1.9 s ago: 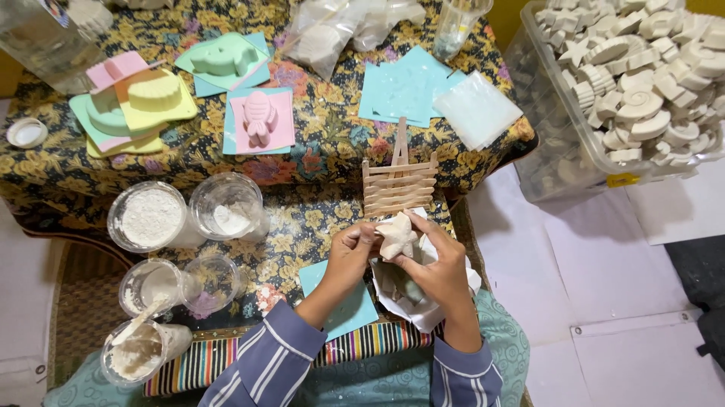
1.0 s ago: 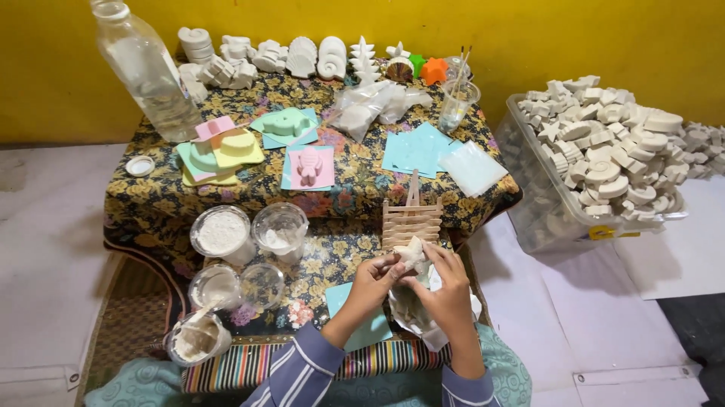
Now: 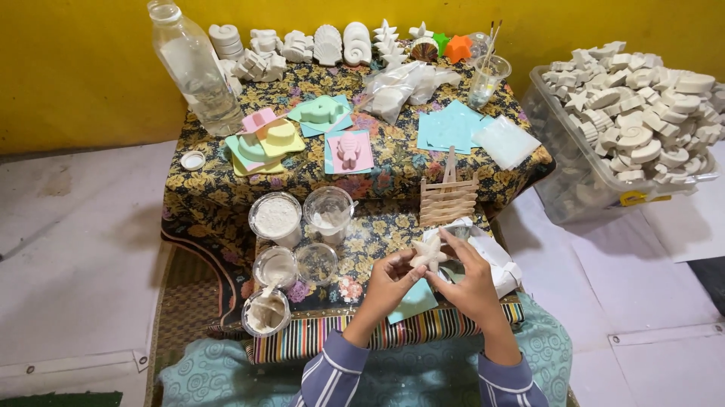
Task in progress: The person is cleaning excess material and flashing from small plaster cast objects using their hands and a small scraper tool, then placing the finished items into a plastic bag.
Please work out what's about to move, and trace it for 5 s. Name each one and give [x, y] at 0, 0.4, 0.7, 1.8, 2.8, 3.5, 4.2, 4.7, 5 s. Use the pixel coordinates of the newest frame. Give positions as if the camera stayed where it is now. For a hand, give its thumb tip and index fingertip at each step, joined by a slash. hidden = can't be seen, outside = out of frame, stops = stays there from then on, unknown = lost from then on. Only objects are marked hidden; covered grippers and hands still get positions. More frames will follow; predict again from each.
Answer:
white plaster starfish: [428, 252] [433, 249] [435, 260] [471, 253] [482, 239] [436, 234] [411, 234] stops
light blue square sheet: [412, 300] [412, 300] [409, 289] [416, 182] [450, 120] stops
clear plastic bag: [505, 142] [505, 142] [505, 142] [505, 142] [505, 142] [505, 142] [501, 136] [528, 87] [568, 39]
left hand: [422, 268]/[419, 249] [416, 265]/[413, 250] [397, 288]/[376, 264] [392, 202]/[385, 187] [491, 148]/[485, 146] [431, 240]/[435, 236] [405, 238]/[408, 236] stops
right hand: [425, 271]/[439, 228] [431, 267]/[445, 240] [430, 275]/[448, 250] [467, 273]/[486, 251] [479, 258]/[499, 233] [507, 184]/[512, 165] [513, 125]/[510, 125] [551, 57]/[541, 67] [599, 21]/[583, 19]

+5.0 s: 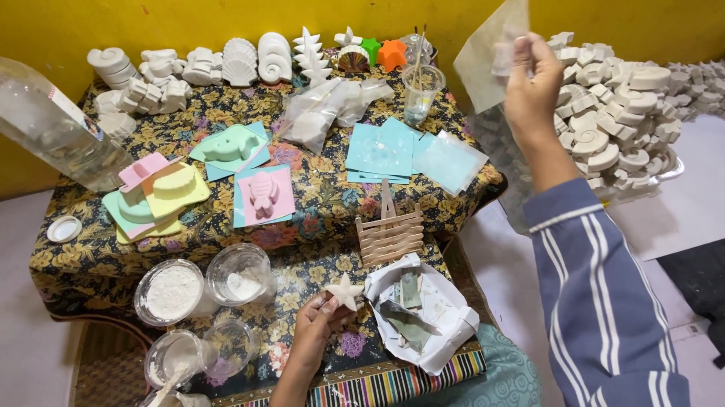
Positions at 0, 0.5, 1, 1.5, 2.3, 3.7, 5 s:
white plaster starfish: [344, 292] [329, 304] [304, 352] [343, 303] [407, 269] [378, 270] [358, 295]
clear plastic bag: [493, 57] [383, 199] [321, 290] [330, 324] [338, 296] [351, 311] [353, 328]
left hand: [335, 300]/[342, 293] [315, 310]/[331, 302] [290, 363]/[309, 349] [337, 309]/[340, 302] [333, 275]/[326, 280] [337, 287]/[343, 267] [343, 291]/[355, 281]
right hand: [520, 39]/[504, 34] [396, 212]/[386, 211] [327, 370]/[306, 336] [351, 320]/[351, 283] [416, 279]/[416, 261] [383, 289]/[385, 261] [360, 310]/[362, 289]

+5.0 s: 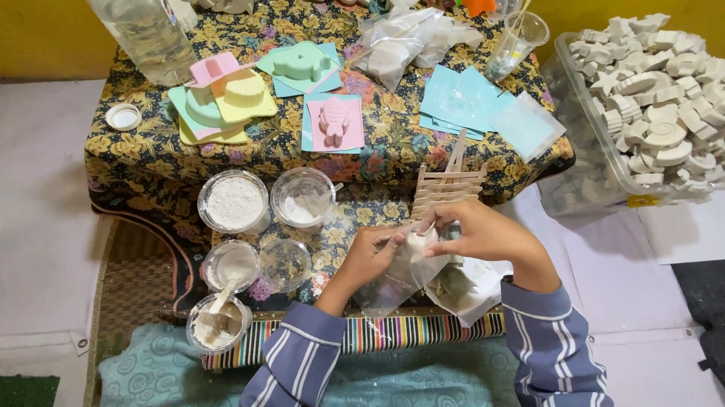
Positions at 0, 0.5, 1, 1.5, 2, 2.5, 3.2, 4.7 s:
white plaster starfish: [421, 241] [411, 235] [423, 249] [441, 238] [457, 232] [449, 231] [445, 233] [436, 218]
clear plastic bag: [400, 272] [391, 275] [404, 269] [432, 255] [441, 256] [449, 247] [439, 244] [452, 195]
left hand: [403, 235]/[414, 228] [390, 218]/[400, 223] [411, 231]/[421, 227] [426, 225]/[427, 217] [457, 223]/[464, 200] [418, 216]/[429, 239] [448, 204]/[460, 213] [390, 213]/[406, 210]
right hand: [423, 255]/[423, 236] [417, 256]/[400, 205] [443, 267]/[425, 192] [458, 250]/[454, 212] [474, 245]/[461, 241] [473, 210]/[464, 216] [465, 242]/[441, 227] [485, 187]/[470, 180]

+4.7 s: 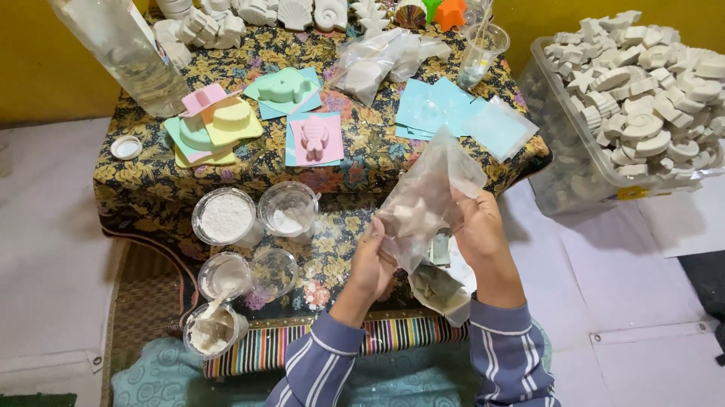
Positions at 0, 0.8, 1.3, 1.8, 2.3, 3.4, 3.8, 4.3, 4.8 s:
white plaster starfish: [416, 220] [408, 218] [389, 224] [385, 217] [386, 221] [396, 224] [398, 222] [383, 215] [387, 217]
clear plastic bag: [429, 198] [435, 191] [418, 204] [413, 200] [408, 204] [424, 211] [421, 209] [411, 198] [416, 202]
left hand: [373, 219]/[392, 216] [395, 239]/[396, 229] [392, 231]/[386, 223] [391, 226]/[368, 239] [390, 227]/[375, 238] [379, 223]/[393, 220] [373, 222]/[388, 219] [367, 219]/[377, 212] [373, 219]/[384, 211]
right hand: [457, 187]/[442, 182] [491, 185]/[480, 168] [463, 206]/[476, 188] [449, 195]/[465, 190] [458, 186]/[469, 191] [477, 217]/[463, 209] [456, 224]/[446, 204] [497, 38]/[495, 30] [490, 46]/[497, 50]

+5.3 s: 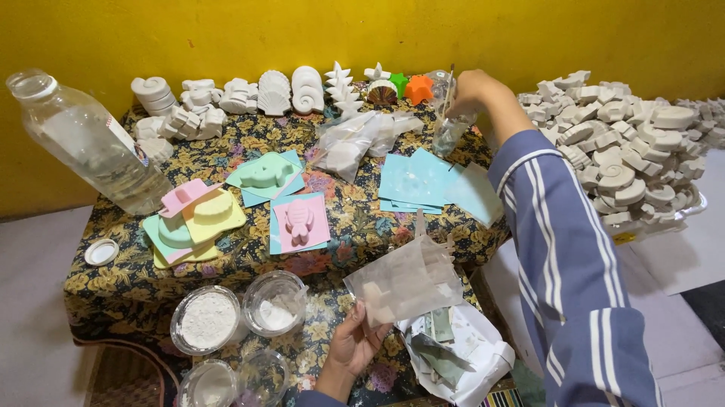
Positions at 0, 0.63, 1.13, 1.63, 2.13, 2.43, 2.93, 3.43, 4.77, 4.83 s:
white plaster starfish: [376, 302] [377, 304] [381, 304] [389, 312] [387, 307] [394, 315] [398, 326] [399, 322] [394, 331] [394, 332]
clear plastic bag: [404, 283] [404, 278] [412, 281] [410, 293] [395, 277] [405, 290] [402, 313] [403, 315] [409, 329] [410, 329]
small strip of paint pots: hidden [479, 275] [470, 273] [423, 285] [401, 284] [401, 300] [400, 316] [393, 316] hidden hidden
left hand: [361, 305]/[374, 293] [360, 311]/[373, 296] [363, 313]/[367, 299] [372, 317]/[383, 295] [367, 308]/[382, 292] [373, 313]/[391, 298] [384, 320]/[399, 304] [390, 320]/[393, 303] [375, 310]/[397, 310] [376, 312]/[399, 310]
right hand: [456, 118]/[462, 109] [502, 274]/[514, 283] [488, 273]/[491, 276] [428, 274]/[426, 272] [400, 259]/[402, 253] [412, 288]/[392, 284] [409, 308]/[402, 301] [427, 312]/[421, 309] [438, 331]/[426, 324] [433, 332]/[426, 322]

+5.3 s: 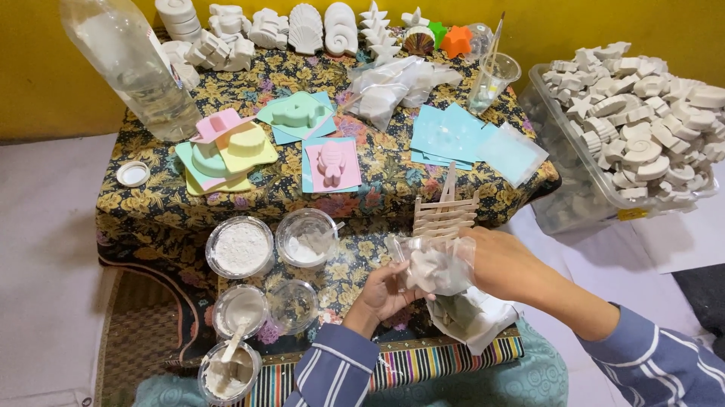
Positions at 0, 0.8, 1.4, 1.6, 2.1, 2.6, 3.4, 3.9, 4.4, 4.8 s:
white plaster starfish: [423, 270] [415, 258] [403, 249] [407, 246] [410, 247] [410, 248] [420, 253] [415, 248] [409, 266] [402, 297]
clear plastic bag: [434, 265] [446, 234] [423, 217] [427, 218] [437, 222] [437, 221] [454, 232] [451, 231] [447, 253] [419, 288]
thin wooden paintbrush: [494, 47] [494, 47] [494, 47] [496, 41] outside [571, 217] [450, 219] [440, 233] hidden hidden
left hand: [404, 262]/[421, 256] [401, 259]/[407, 248] [388, 252]/[401, 245] [392, 249]/[406, 245] [397, 251]/[409, 245] [394, 257]/[401, 245] [402, 256]/[406, 245] [397, 255]/[401, 241] [400, 273]/[399, 255] [398, 305]/[391, 287]
right hand: [466, 261]/[451, 256] [495, 243]/[490, 231] [503, 33]/[524, 31] [495, 32]/[505, 36] outside [622, 224]/[644, 207] [487, 212]/[486, 211] [522, 222]/[490, 222] [439, 262]/[424, 253] [417, 298]/[410, 290]

